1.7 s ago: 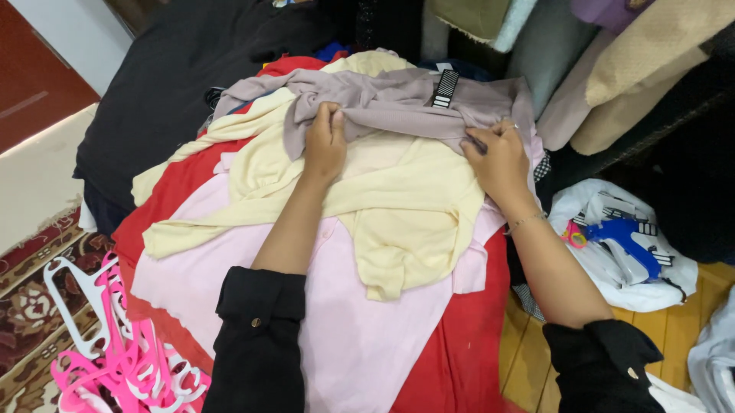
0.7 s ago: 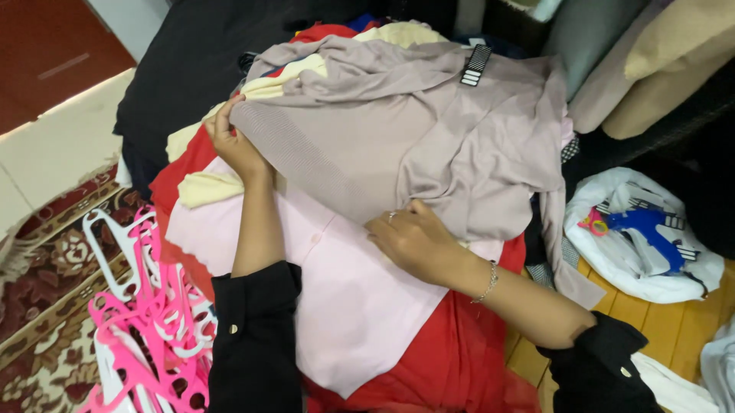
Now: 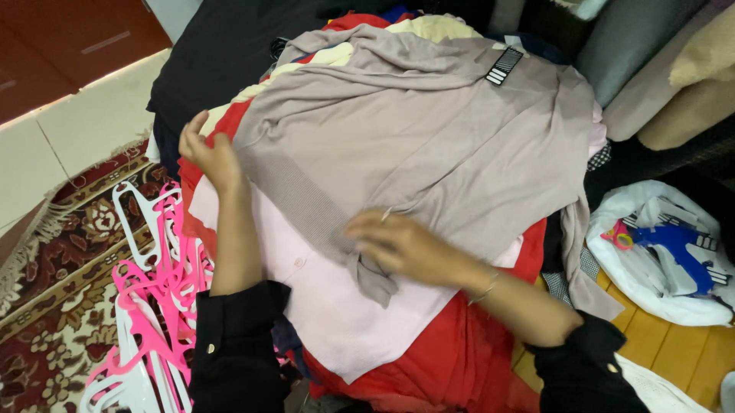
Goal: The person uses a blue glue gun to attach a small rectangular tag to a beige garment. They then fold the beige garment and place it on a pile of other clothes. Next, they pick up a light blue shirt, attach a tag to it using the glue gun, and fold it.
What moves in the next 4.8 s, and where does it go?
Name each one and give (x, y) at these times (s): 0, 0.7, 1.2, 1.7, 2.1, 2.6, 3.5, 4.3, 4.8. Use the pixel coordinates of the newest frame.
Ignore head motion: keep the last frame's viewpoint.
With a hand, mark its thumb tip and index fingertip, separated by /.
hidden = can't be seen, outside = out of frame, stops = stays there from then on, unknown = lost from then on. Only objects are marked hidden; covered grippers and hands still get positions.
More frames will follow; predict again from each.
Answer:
beige knit cardigan: (419, 149) (418, 148) (422, 142) (424, 145) (422, 149) (426, 153) (426, 151) (423, 161) (431, 162)
left hand: (224, 141)/(206, 115) (342, 179)/(335, 156) (387, 253)/(367, 250) (341, 248)/(349, 247) (385, 280)/(379, 269) (386, 325)/(391, 315) (268, 153)/(248, 130) (241, 106)/(237, 104) (261, 182)/(263, 167)
right hand: (360, 248)/(344, 240) (451, 86)/(446, 79) (409, 229)/(411, 216) (436, 191)/(430, 194) (402, 262)/(400, 264) (404, 280)/(400, 273) (359, 238)/(357, 225) (406, 94)/(412, 58) (458, 68)/(453, 61)

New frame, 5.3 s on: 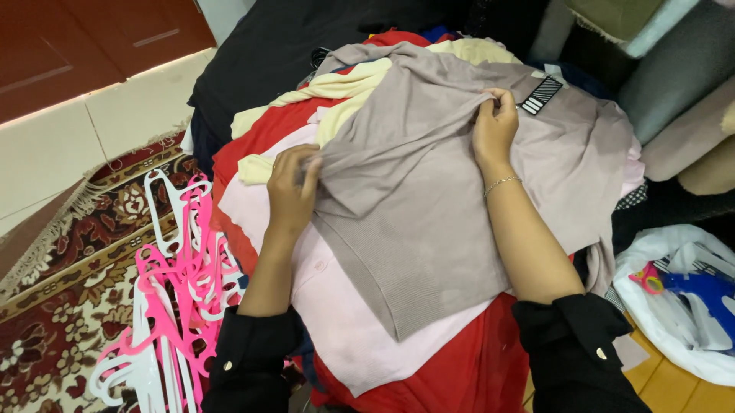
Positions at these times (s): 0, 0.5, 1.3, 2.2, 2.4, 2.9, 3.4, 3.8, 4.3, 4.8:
beige knit cardigan: (457, 181) (456, 183) (450, 182) (438, 181) (431, 175) (436, 161) (431, 162) (426, 161) (437, 170) (621, 248)
left hand: (318, 158)/(318, 155) (336, 194)/(329, 181) (274, 154)/(272, 154) (477, 170)/(480, 137) (536, 211)/(549, 170) (589, 237)/(609, 192) (581, 238)/(596, 200) (571, 241)/(589, 206) (579, 160)/(604, 137) outside
right hand: (487, 100)/(481, 93) (493, 102)/(487, 92) (493, 105)/(487, 96) (485, 203)/(493, 170) (516, 247)/(525, 213) (630, 314)/(620, 305) outside (610, 337)/(630, 322) (678, 229)/(690, 204) (623, 331)/(607, 303)

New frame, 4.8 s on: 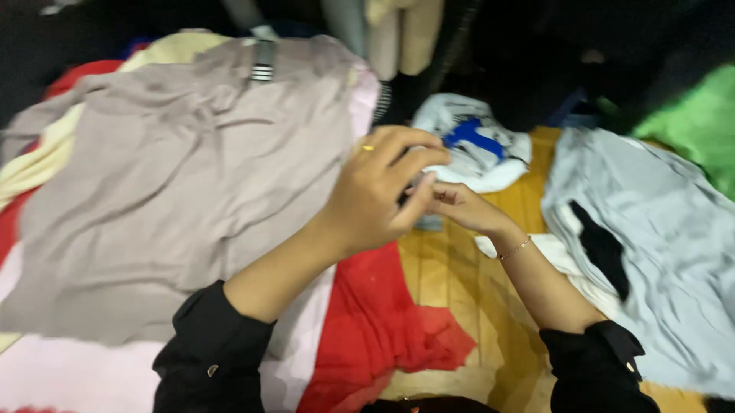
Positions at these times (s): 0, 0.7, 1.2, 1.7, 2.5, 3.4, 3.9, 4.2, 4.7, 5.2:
light blue buttoned shirt: (655, 235) (655, 235) (632, 247) (634, 250) (647, 243) (627, 241) (501, 237) (451, 228) (457, 226) (482, 214)
left hand: (431, 171)/(444, 160) (615, 236)/(625, 236) (626, 224)/(627, 211) (602, 239)/(618, 222) (581, 205)/(587, 207) (567, 166)/(574, 169) (434, 179)/(444, 182) (370, 151)/(379, 150) (366, 148)/(374, 146) (389, 155)/(394, 157)
right hand: (422, 203)/(406, 191) (678, 230)/(677, 221) outside outside outside outside (575, 197)/(570, 194) (528, 208)/(522, 208) (546, 205)/(542, 198) (649, 189)/(652, 186)

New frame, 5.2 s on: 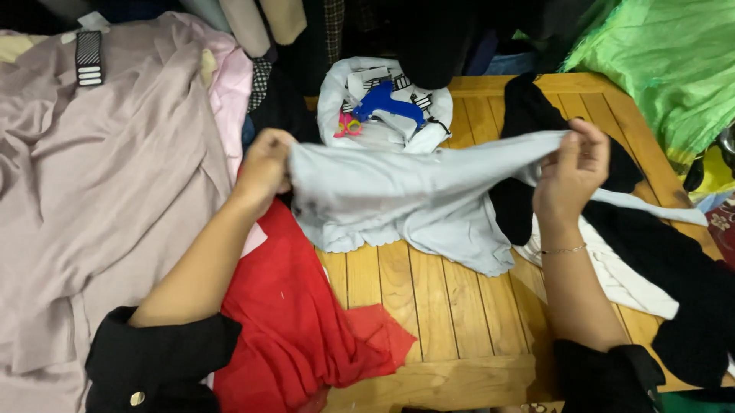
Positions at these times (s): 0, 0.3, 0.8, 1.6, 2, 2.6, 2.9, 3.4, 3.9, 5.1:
light blue buttoned shirt: (402, 193) (411, 197) (414, 243) (406, 244) (399, 247) (397, 246) (398, 246) (399, 248) (408, 246) (409, 238)
left hand: (286, 143)/(291, 146) (281, 131)/(281, 138) (362, 207)/(368, 199) (316, 207)/(325, 184) (338, 182)/(343, 175) (369, 193)/(373, 185) (381, 187)/(384, 179) (388, 186)/(385, 183) (389, 187)/(391, 184) (363, 117)/(360, 118)
right hand: (572, 132)/(575, 127) (578, 136)/(565, 125) (461, 240)/(457, 237) (467, 183)/(470, 163) (413, 210)/(400, 198) (413, 218)/(402, 209) (412, 218)/(403, 209) (412, 215)/(401, 207) (423, 135)/(414, 122) (411, 130)/(416, 106)

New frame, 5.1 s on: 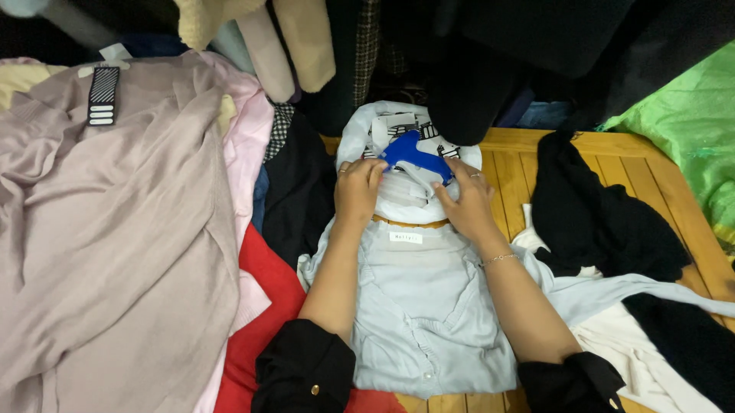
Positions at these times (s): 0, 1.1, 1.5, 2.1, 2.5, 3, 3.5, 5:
blue tagging gun: (413, 155) (453, 189) (471, 171) (464, 175) (462, 175) (460, 177) (457, 185) (479, 204)
small rectangular tag: hidden hidden hidden hidden (390, 155) (405, 161) (413, 170) (436, 186)
left hand: (385, 166)/(383, 166) (420, 183)/(419, 161) (426, 186)/(422, 175) (423, 186)/(419, 167) (395, 153)/(388, 152) (406, 157)/(403, 152) (411, 160)/(400, 149) (440, 196)/(443, 171)
right hand: (436, 185)/(444, 159) (449, 189)/(433, 190) (470, 176)/(456, 163) (458, 181)/(449, 172) (458, 180)/(448, 170) (457, 182)/(445, 172) (453, 190)/(439, 181) (484, 195)/(452, 174)

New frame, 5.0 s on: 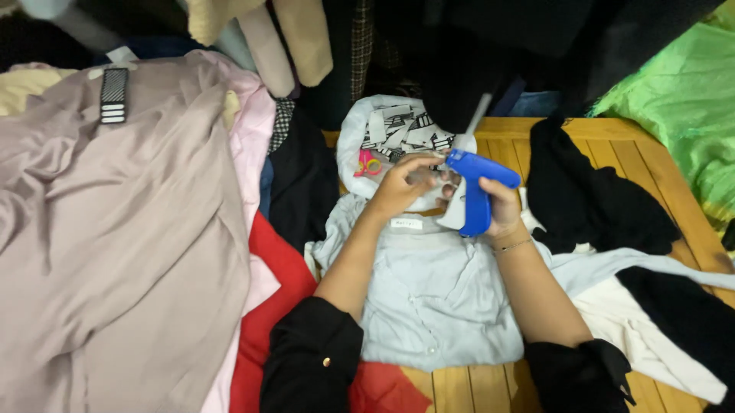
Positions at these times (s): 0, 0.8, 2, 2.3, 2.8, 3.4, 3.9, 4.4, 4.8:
blue tagging gun: (475, 186) (467, 241) (466, 244) (467, 243) (467, 243) (466, 243) (467, 243) (472, 240) (472, 240)
small rectangular tag: (434, 172) (430, 230) (433, 224) stops
left hand: (439, 181)/(440, 158) (416, 216)/(418, 202) (409, 208)/(424, 185) (409, 207)/(424, 183) (411, 204)/(422, 180) (412, 204)/(423, 180) (415, 205)/(423, 180) (422, 210)/(422, 198) (410, 210)/(425, 185)
right hand: (480, 178)/(449, 160) (457, 225)/(442, 226) (456, 227)/(441, 232) (454, 228)/(440, 231) (453, 227)/(442, 232) (452, 229)/(440, 232) (454, 229)/(441, 233) (465, 226)/(448, 228) (466, 226)/(445, 228)

